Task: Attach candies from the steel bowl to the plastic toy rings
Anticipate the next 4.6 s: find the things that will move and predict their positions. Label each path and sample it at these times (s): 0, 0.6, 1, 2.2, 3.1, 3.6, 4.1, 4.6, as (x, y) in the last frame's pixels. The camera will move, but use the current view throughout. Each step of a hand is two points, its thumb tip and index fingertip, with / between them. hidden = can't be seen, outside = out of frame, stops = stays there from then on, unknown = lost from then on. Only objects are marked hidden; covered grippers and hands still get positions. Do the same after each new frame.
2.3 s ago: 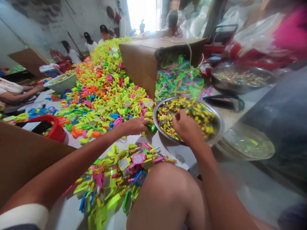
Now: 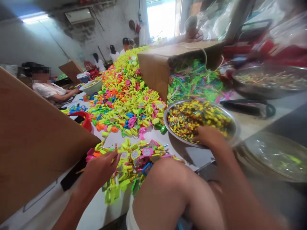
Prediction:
pink toy ring: (142, 132) (144, 129) (144, 130) (137, 158) (108, 152) hidden hidden hidden
yellow wrapped candy: hidden hidden hidden hidden hidden hidden (199, 133) (151, 145)
left hand: (118, 154)/(115, 158) (146, 137)/(143, 138) (145, 135)/(142, 139) (134, 173)/(142, 166) (109, 158)/(114, 154) (117, 145)/(120, 147) unknown
right hand: (196, 139)/(198, 137) (201, 141)/(198, 141) (202, 140)/(200, 140) (148, 170)/(146, 161) (184, 128)/(185, 128) (199, 135)/(200, 135) (198, 134)/(198, 132) (157, 151)/(151, 143)

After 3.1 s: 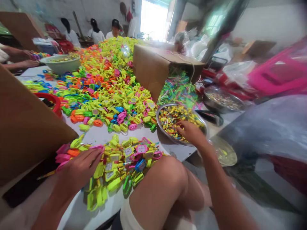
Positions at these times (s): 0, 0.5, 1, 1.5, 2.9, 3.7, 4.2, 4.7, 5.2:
yellow toy ring: hidden hidden hidden (145, 140) (102, 166) hidden hidden hidden hidden
yellow toy ring: hidden hidden hidden hidden hidden (115, 131) (128, 130) (152, 167) (152, 175)
yellow wrapped candy: hidden hidden (186, 133) (161, 141) hidden hidden hidden hidden hidden
yellow wrapped candy: hidden hidden hidden hidden hidden hidden (181, 137) (163, 171) (174, 182)
left hand: (99, 157)/(104, 151) (112, 141)/(114, 144) unknown
right hand: (176, 128)/(175, 127) (182, 134)/(183, 135) (187, 133)/(185, 132) (168, 147)/(159, 140) (178, 132)/(176, 133) unknown

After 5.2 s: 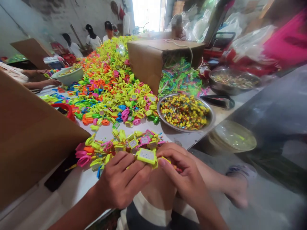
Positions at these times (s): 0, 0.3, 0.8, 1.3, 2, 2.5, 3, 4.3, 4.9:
yellow toy ring: (146, 157) (140, 149) (143, 154) (152, 160) (156, 169) (154, 169) (152, 167) hidden hidden
yellow wrapped candy: (166, 161) (157, 157) (158, 164) (168, 174) (170, 179) (168, 178) (163, 174) hidden hidden
left hand: (147, 169)/(150, 168) (142, 160)/(145, 158) (143, 168)/(149, 162) (150, 176)/(156, 171) (155, 180)/(160, 178) (150, 180)/(157, 175) (148, 181)/(155, 175) (134, 125)/(129, 125) (139, 145)/(140, 144)
right hand: (159, 159)/(153, 159) (155, 162)/(149, 151) (152, 170)/(146, 157) (160, 174)/(152, 159) (163, 182)/(153, 170) (161, 178)/(154, 175) (158, 173)/(157, 181) (176, 124)/(178, 124) (152, 144)/(146, 142)

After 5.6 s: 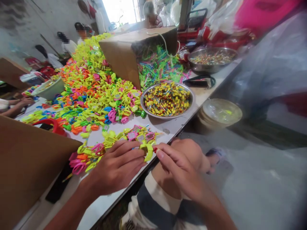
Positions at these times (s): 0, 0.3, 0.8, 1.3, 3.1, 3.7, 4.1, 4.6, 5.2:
green toy ring: hidden hidden hidden hidden hidden (105, 128) (110, 132) (125, 145) (135, 152)
yellow wrapped candy: (155, 149) (162, 153) (164, 152) (162, 156) hidden hidden hidden hidden hidden
yellow wrapped candy: hidden hidden hidden hidden hidden (156, 107) (146, 104) (132, 148) (141, 166)
left hand: (139, 163)/(146, 162) (145, 164)/(149, 166) (149, 158)/(152, 151) (146, 161)/(155, 157) (102, 148)/(105, 146) (107, 126)/(104, 126) (101, 127)/(100, 127) (118, 155)/(123, 153) (130, 161)/(135, 159)
right hand: (156, 151)/(150, 158) (152, 155)/(152, 159) (153, 153)/(152, 156) (162, 158)/(154, 157) (153, 113)/(156, 112) (155, 112)/(157, 112) (146, 108)/(148, 109) (124, 152)/(126, 153) (148, 167)/(139, 165)

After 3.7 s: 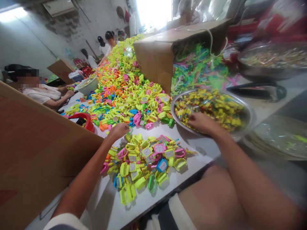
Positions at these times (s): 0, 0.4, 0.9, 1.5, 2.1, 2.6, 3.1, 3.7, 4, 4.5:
green toy ring: (130, 130) (137, 139) (162, 168) (173, 180) (171, 170) (170, 178) (133, 148) (139, 146) stops
pink toy ring: (150, 126) (150, 126) (150, 126) (150, 126) (150, 126) (150, 126) (150, 126) (150, 126) (151, 125) (157, 125)
yellow wrapped candy: (191, 118) (181, 114) (176, 182) (185, 209) (190, 189) (182, 186) hidden hidden hidden hidden
left hand: (132, 128)/(129, 128) (129, 132)/(127, 131) (152, 180)/(161, 181) (168, 194)/(176, 195) (169, 183)/(179, 187) (170, 190)/(180, 190) (138, 157)/(140, 156) (149, 125)/(149, 126) (155, 125)/(152, 124) (160, 129)/(157, 131)
right hand: (189, 123)/(191, 123) (180, 119)/(182, 119) (167, 187)/(165, 183) (195, 214)/(182, 207) (189, 194)/(178, 178) (185, 193)/(174, 183) (186, 128)/(190, 130) (189, 127)/(193, 125) (193, 128)/(195, 125) (189, 128)/(193, 126)

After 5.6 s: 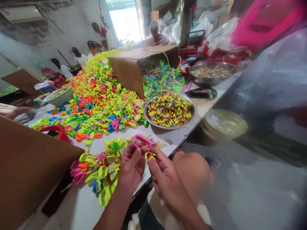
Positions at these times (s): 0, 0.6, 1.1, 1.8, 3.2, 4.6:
pink toy ring: (142, 142) (139, 148) (140, 152) (132, 164) hidden hidden
yellow toy ring: hidden hidden hidden hidden (133, 125) (140, 147)
yellow wrapped candy: (150, 156) (150, 158) (149, 162) (147, 168) hidden hidden
yellow wrapped candy: hidden hidden hidden hidden (159, 116) (156, 157)
left hand: (139, 149)/(136, 145) (139, 156)/(138, 151) (140, 160)/(140, 155) (133, 165)/(138, 156) (134, 125)/(132, 124) (136, 152)/(135, 150)
right hand: (148, 158)/(143, 149) (150, 155)/(147, 160) (149, 159)/(147, 164) (141, 171)/(139, 164) (158, 118)/(159, 117) (152, 160)/(151, 154)

